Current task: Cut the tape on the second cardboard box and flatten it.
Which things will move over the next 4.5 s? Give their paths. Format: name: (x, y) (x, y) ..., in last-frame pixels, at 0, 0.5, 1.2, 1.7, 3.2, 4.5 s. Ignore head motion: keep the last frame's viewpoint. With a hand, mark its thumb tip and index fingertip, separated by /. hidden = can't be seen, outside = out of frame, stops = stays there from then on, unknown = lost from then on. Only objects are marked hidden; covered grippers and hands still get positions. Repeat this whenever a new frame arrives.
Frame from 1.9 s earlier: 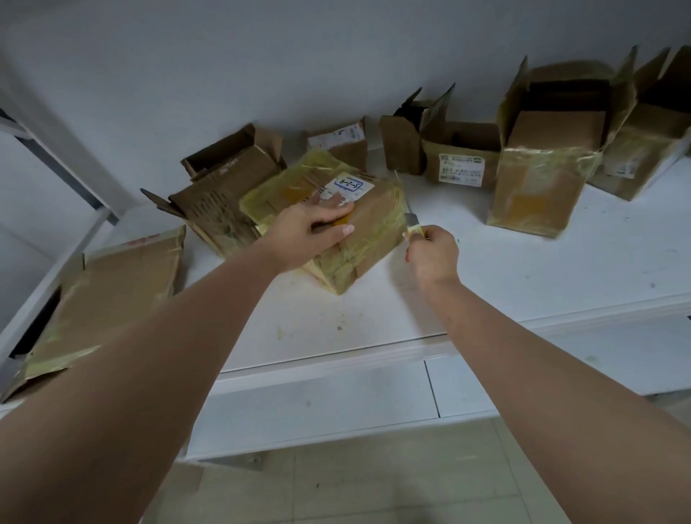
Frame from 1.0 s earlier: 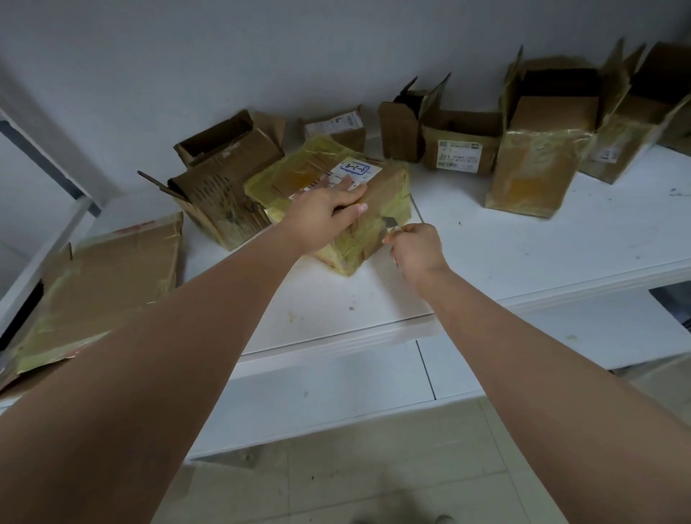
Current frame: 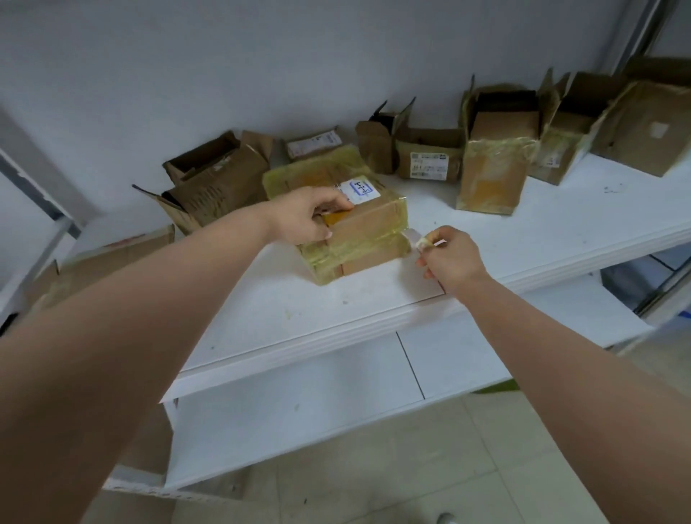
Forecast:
yellow-taped cardboard box with blue-marked label: (340, 214) (352, 211) (357, 208) (345, 206) (357, 204) (361, 209)
yellow utility knife: (423, 244) (435, 223) (424, 225) (433, 227) (399, 247) (410, 195)
left hand: (330, 236)/(350, 210) (355, 224)/(354, 204) (356, 225)/(358, 206) (359, 210)/(350, 196) (386, 210)/(362, 188) (365, 257)/(343, 203)
right hand: (416, 237)/(420, 247) (433, 216)/(428, 227) (428, 223)/(426, 230) (438, 223)/(439, 229) (421, 256)/(404, 239) (407, 243)/(407, 191)

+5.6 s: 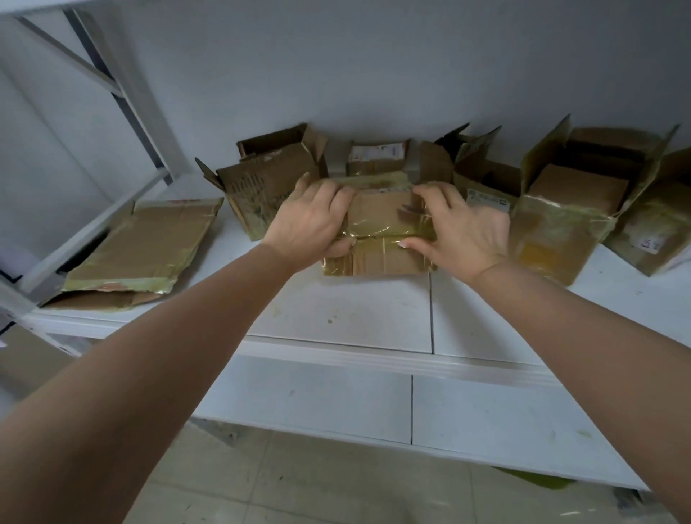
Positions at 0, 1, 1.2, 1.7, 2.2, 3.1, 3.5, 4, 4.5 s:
yellow-taped cardboard box with blue-marked label: (376, 221) (357, 239) (358, 253) (360, 248) (359, 246) (367, 254) (363, 250) (353, 231) (335, 224)
yellow utility knife: (422, 215) (391, 251) (391, 277) (401, 247) (397, 255) (411, 299) (420, 247) (415, 257) (322, 275)
left hand: (340, 247)/(337, 195) (329, 276)/(311, 220) (316, 300)/(313, 245) (336, 273)/(296, 231) (322, 266)/(298, 220) (308, 293)/(299, 243) (328, 285)/(316, 216) (348, 235)/(348, 182) (329, 222)/(309, 208)
right hand: (403, 236)/(420, 184) (418, 279)/(415, 239) (423, 306)/(419, 271) (406, 253)/(422, 220) (425, 280)/(421, 242) (422, 319)/(418, 276) (431, 257)/(415, 214) (403, 265)/(415, 250) (320, 274)/(316, 281)

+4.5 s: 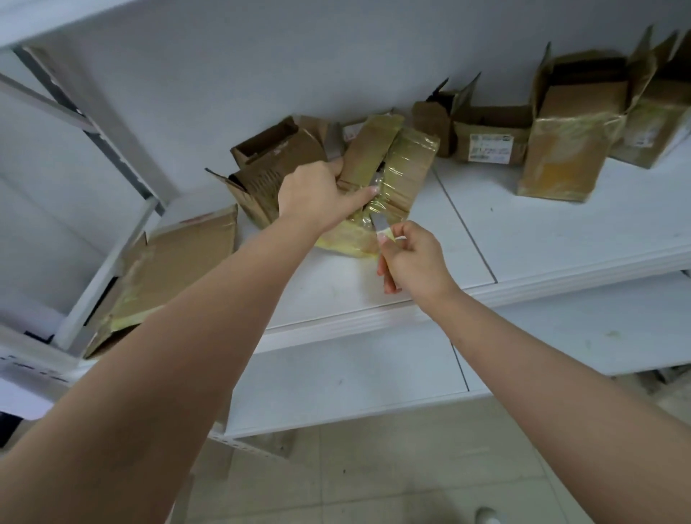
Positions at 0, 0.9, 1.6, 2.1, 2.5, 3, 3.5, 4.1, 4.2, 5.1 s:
yellow-taped cardboard box with blue-marked label: (380, 186) (355, 192) (352, 192) (366, 203) (363, 197) (354, 189) (386, 211) (394, 217) (395, 217) (389, 218)
yellow utility knife: (384, 234) (350, 245) (349, 267) (402, 219) (404, 220) (395, 207) (436, 235) (457, 245) (458, 250) (432, 250)
left hand: (378, 184)/(348, 180) (350, 194)/(313, 196) (343, 196)/(311, 200) (343, 216)/(325, 216) (327, 216)/(313, 218) (357, 163)/(349, 189) (412, 188)/(399, 205) (424, 185)/(422, 200) (427, 178)/(423, 197) (425, 199)/(429, 221)
right hand: (381, 235)/(381, 241) (347, 247)/(340, 260) (351, 275)/(350, 286) (369, 221)/(406, 214) (382, 224)/(413, 216) (369, 201)/(412, 204) (422, 243)/(431, 255) (435, 247)/(456, 248) (450, 261)/(457, 253) (421, 292)/(421, 286)

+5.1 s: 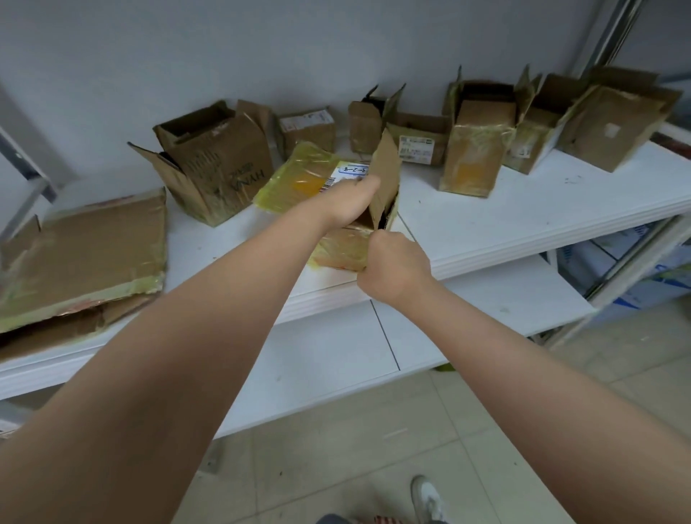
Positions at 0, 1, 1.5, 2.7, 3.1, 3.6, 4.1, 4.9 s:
yellow-taped cardboard box with blue-marked label: (340, 200) (343, 202) (349, 197) (352, 183) (349, 181) (346, 188) (347, 183) (333, 181)
yellow utility knife: (382, 227) (389, 229) (412, 208) (405, 205) (413, 212) (375, 249) (397, 235) (396, 172)
left hand: (374, 183)/(375, 204) (381, 180)/(373, 205) (381, 188)/(369, 201) (350, 190)/(346, 186) (353, 187)/(347, 184) (350, 186)/(339, 178) (352, 194)/(339, 192) (334, 205)/(262, 201)
right hand: (374, 265)/(373, 260) (380, 231)/(386, 247) (395, 202)/(404, 214) (415, 198)/(407, 203) (412, 215)/(408, 207) (390, 248)/(366, 235) (400, 233)/(384, 225) (352, 199)/(395, 164)

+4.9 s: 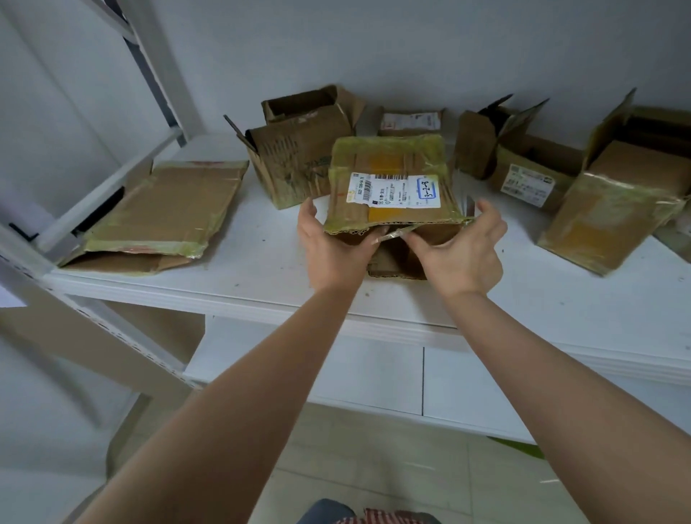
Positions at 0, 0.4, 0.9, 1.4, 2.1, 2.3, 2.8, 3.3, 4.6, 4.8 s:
yellow-taped cardboard box with blue-marked label: (391, 203) (391, 211) (398, 206) (408, 246) (401, 269) (400, 271) (402, 267) (405, 265) (117, 137) (123, 154)
yellow utility knife: (471, 213) (479, 230) (490, 253) (529, 239) (430, 263) (429, 262) (433, 260) (441, 251) (145, 136) (140, 157)
left hand: (382, 230)/(311, 203) (374, 242)/(330, 201) (325, 242)/(342, 185) (360, 276)/(390, 261) (409, 262)/(395, 223) (410, 261)/(390, 220) (404, 257)/(374, 219) (398, 262)/(374, 220) (26, 166)/outside (50, 177)/outside
right hand: (403, 230)/(476, 202) (418, 242)/(456, 212) (455, 258)/(477, 268) (506, 236)/(496, 241) (425, 260)/(428, 225) (424, 261)/(426, 227) (432, 262)/(442, 231) (447, 259)/(446, 233) (161, 150)/(145, 98) (160, 174)/(140, 127)

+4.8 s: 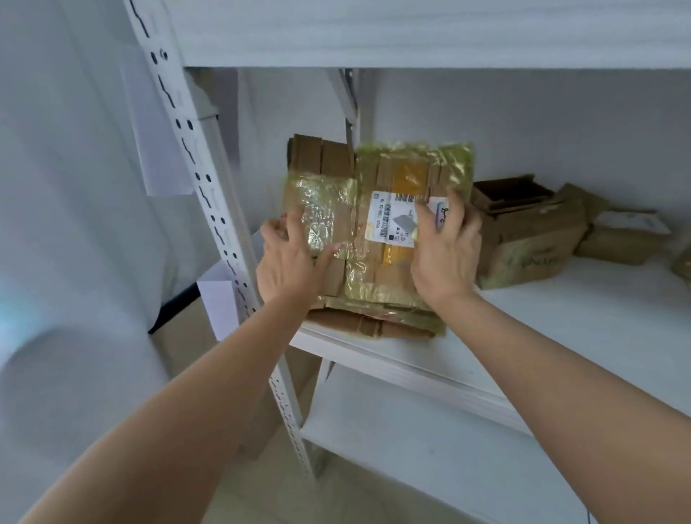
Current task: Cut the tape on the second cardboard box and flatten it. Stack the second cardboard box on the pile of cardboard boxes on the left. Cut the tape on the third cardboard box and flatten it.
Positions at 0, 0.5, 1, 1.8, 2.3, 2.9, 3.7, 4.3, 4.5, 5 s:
yellow-taped cardboard box with blue-marked label: (373, 221) (380, 289) (380, 289) (388, 283) (371, 259) stops
brown cardboard box printed HYNA: (527, 240) (527, 240) (527, 240) (527, 240) (527, 240) (561, 251) (610, 306) (614, 312) (615, 312) (609, 310)
yellow utility knife: (413, 231) (415, 296) (412, 293) (448, 279) (555, 284) outside outside outside outside outside
left hand: (338, 239)/(299, 207) (347, 281)/(323, 267) (383, 289)/(363, 258) (385, 298)/(367, 256) (496, 263)/(487, 218) (569, 233)/(557, 220) (676, 326)/(677, 287) (671, 328)/(680, 297) (672, 327)/(680, 296) (679, 309)/(670, 291)
right hand: (428, 250)/(424, 205) (421, 301)/(418, 275) (422, 300)/(421, 274) (452, 282)/(452, 271) (556, 286)/(556, 287) outside outside outside outside outside/(675, 352)

